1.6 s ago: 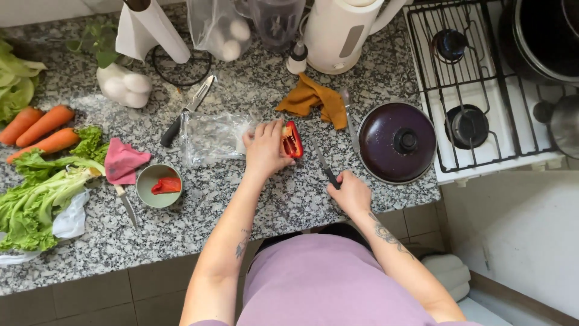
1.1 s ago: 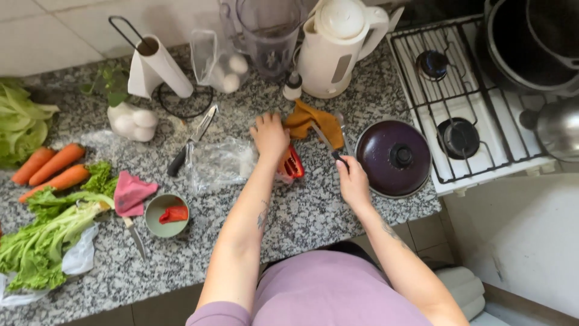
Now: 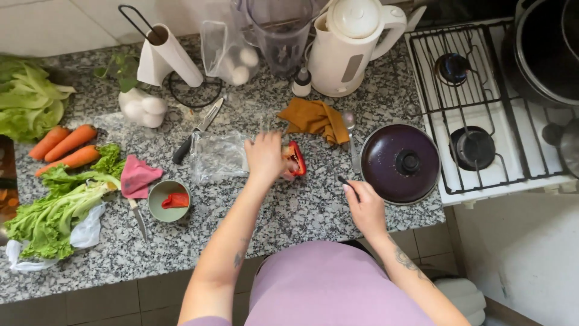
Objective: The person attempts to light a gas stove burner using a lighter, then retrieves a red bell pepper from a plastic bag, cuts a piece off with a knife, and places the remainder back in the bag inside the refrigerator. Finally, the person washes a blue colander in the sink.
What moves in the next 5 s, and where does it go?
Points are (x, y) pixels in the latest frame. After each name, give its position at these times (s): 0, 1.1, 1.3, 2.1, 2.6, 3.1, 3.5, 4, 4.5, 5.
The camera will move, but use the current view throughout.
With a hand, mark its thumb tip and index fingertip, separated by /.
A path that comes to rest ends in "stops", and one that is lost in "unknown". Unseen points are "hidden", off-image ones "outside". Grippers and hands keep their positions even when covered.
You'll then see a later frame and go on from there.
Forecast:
black-handled kitchen knife: (337, 176) (294, 161) (297, 165) (299, 175) (299, 178) (302, 179) (300, 174) (299, 167) stops
red bell pepper with core: (293, 158) (288, 158) (289, 158) (290, 157) (290, 157) (290, 155) (288, 154) (287, 150) (283, 152) (281, 155)
left hand: (295, 166)/(280, 133) (292, 175)/(276, 145) (294, 174)/(276, 145) (294, 176)/(276, 144) (295, 176)/(276, 144) (297, 174)/(276, 144) (295, 173)/(275, 142) (293, 165)/(277, 141) (290, 158)/(279, 145) (288, 162)/(279, 146)
right hand: (346, 186)/(346, 182) (299, 178)/(293, 164) (303, 183)/(297, 170) (310, 198)/(303, 184) (311, 201)/(303, 187) (310, 198)/(303, 182) (305, 190)/(301, 177) (304, 183)/(300, 172) stops

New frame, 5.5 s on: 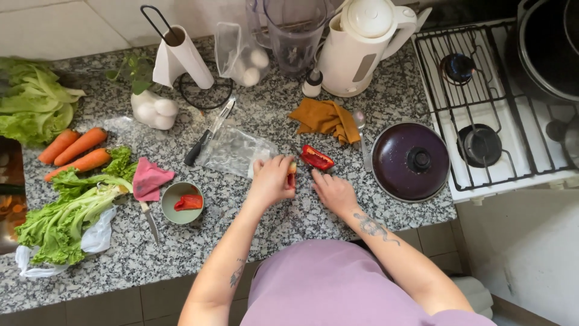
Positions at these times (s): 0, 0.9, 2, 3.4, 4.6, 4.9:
red bell pepper with core: (290, 175) (276, 169) (276, 169) (263, 208) outside outside
red bell pepper slice: (318, 158) (330, 156) (469, 52) hidden hidden hidden
clear plastic wrap: (277, 153) (277, 153) (277, 153) (236, 210) outside outside
left hand: (294, 193)/(293, 158) (320, 158)/(321, 143) (325, 195)/(316, 184) (254, 227)/(245, 224) outside outside
right hand: (316, 185)/(315, 172) (335, 166)/(342, 156) (488, 57)/(491, 49) (272, 218)/(255, 203) outside outside

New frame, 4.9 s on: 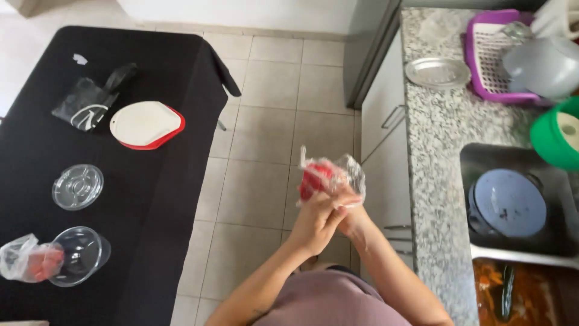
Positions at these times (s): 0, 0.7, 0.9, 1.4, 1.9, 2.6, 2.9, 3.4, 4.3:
red bell pepper with core: (318, 180) outside outside outside outside outside outside outside outside
clear plastic wrap: (333, 177) outside outside outside outside outside outside outside outside
left hand: (347, 206)/(357, 193) outside outside outside outside outside outside outside outside
right hand: (326, 185)/(322, 164) outside/(302, 1) outside outside outside outside outside outside outside

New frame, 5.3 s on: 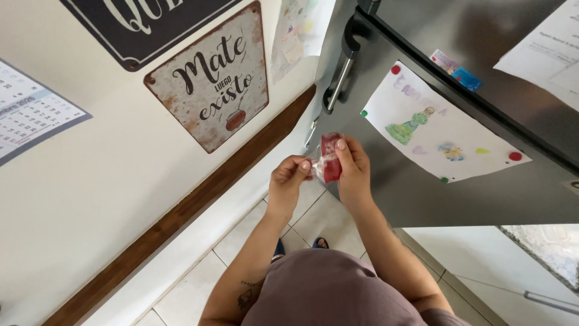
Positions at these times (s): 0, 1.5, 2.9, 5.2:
red bell pepper with core: (331, 158) (262, 125) (457, 310) hidden
clear plastic wrap: (322, 162) (263, 127) (458, 311) hidden
gray refrigerator door: (430, 145) (418, 146) outside hidden
left hand: (310, 162)/(312, 164) (247, 114)/(269, 110) (454, 323)/(466, 305) (502, 282)/(487, 281)
right hand: (338, 143)/(332, 145) (320, 77)/(336, 76) outside outside

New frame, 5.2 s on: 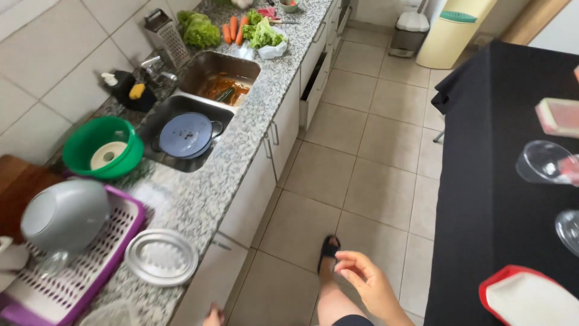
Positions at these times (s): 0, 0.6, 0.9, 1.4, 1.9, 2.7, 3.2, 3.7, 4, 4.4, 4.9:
green lettuce leaf: hidden hidden hidden hidden (253, 8) (241, 10) (252, 15) outside outside (241, 23) (220, 69)
left hand: (219, 300)/(225, 310) (293, 134)/(294, 138) (268, 57)/(269, 61) (259, 24)/(256, 26) (266, 25)/(263, 29) (247, 2)/outside (267, 25)/(257, 22) outside outside (244, 12)/(234, 25) (216, 59)/(212, 72)
right hand: (345, 271)/(337, 257) (342, 83)/(339, 85) (329, 41)/(330, 52) (305, 3)/(304, 6) (272, 8)/(269, 8) (251, 12)/(250, 14) (253, 10)/(255, 13) outside outside (270, 15)/(261, 20) (271, 13)/(269, 15)

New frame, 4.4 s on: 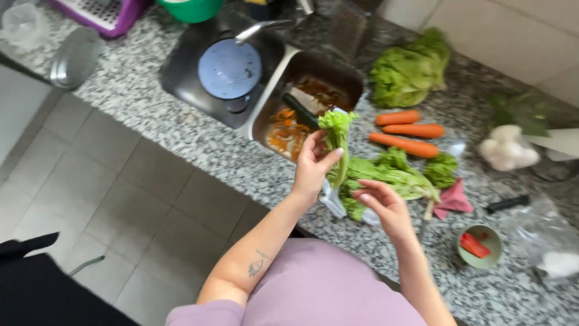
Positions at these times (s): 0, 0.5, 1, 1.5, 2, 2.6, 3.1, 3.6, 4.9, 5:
green lettuce leaf: (337, 143) (243, 106) hidden hidden hidden hidden hidden hidden hidden hidden
chrome faucet lever: (306, 5) (306, 5) (306, 5) outside (313, 8) outside stops
blue colander: (230, 69) (230, 69) (230, 69) (230, 69) (231, 65) (217, 59) (220, 66) (236, 73) (213, 33) (210, 25)
left hand: (341, 150)/(326, 131) (245, 100)/(236, 94) (264, 138)/(265, 128) (182, 66)/(186, 63) (209, 71)/(200, 66) (193, 72)/(196, 68) (183, 63)/(175, 61) (223, 92)/(238, 80) (192, 37)/(176, 38) (189, 29)/(175, 28)
right hand: (361, 198)/(360, 180) (374, 202)/(374, 197) (368, 161)/(364, 156) (299, 17)/outside (320, 17)/outside (252, 62)/(262, 67) (248, 85)/(255, 91) (241, 62)/(256, 67) (236, 59)/(243, 58) (225, 49)/(239, 49)

